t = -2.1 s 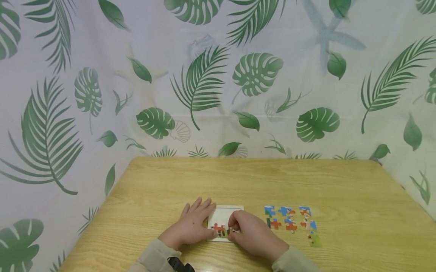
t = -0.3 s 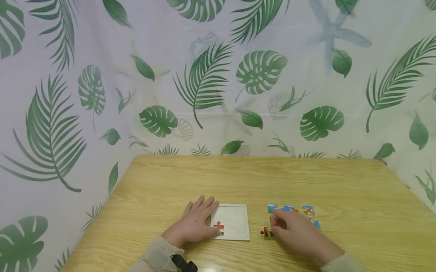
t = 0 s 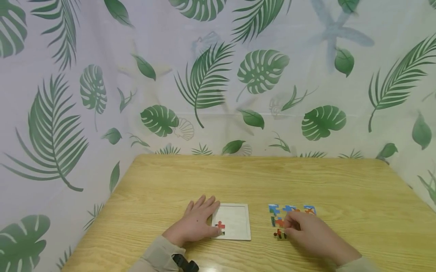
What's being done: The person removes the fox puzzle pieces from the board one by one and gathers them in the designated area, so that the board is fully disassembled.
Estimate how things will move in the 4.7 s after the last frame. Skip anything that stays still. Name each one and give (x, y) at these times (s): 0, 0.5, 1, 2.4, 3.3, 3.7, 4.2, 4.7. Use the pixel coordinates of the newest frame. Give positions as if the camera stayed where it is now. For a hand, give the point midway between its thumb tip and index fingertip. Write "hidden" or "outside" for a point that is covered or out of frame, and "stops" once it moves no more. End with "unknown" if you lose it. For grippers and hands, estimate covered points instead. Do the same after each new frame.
jigsaw piece with dark fox legs: (280, 234) (293, 237) (296, 239) stops
right hand: (286, 222) (297, 226) (299, 227) (283, 219) (246, 215) (231, 216) (229, 219) (228, 219)

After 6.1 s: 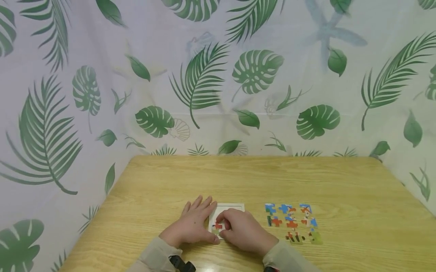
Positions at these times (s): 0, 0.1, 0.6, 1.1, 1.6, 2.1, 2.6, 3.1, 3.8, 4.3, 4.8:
red and green corner jigsaw piece: (217, 229) (217, 228) (218, 230) (217, 228) (216, 227) (219, 230) (234, 229) (250, 228) (266, 232) (271, 234) (274, 236)
right hand: (225, 220) (225, 220) (225, 221) (223, 219) (223, 217) (226, 216) (239, 214) (254, 213) (268, 216) (272, 219) (274, 220)

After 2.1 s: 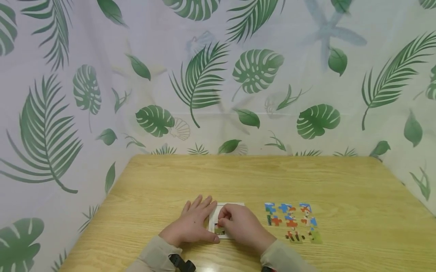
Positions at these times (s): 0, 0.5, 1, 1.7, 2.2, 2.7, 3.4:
red and green corner jigsaw piece: (219, 229) (234, 229) (250, 228) (266, 231) (271, 233) (274, 235) (276, 237)
right hand: (226, 215) (239, 213) (254, 212) (268, 216) (272, 218) (274, 220) (275, 221)

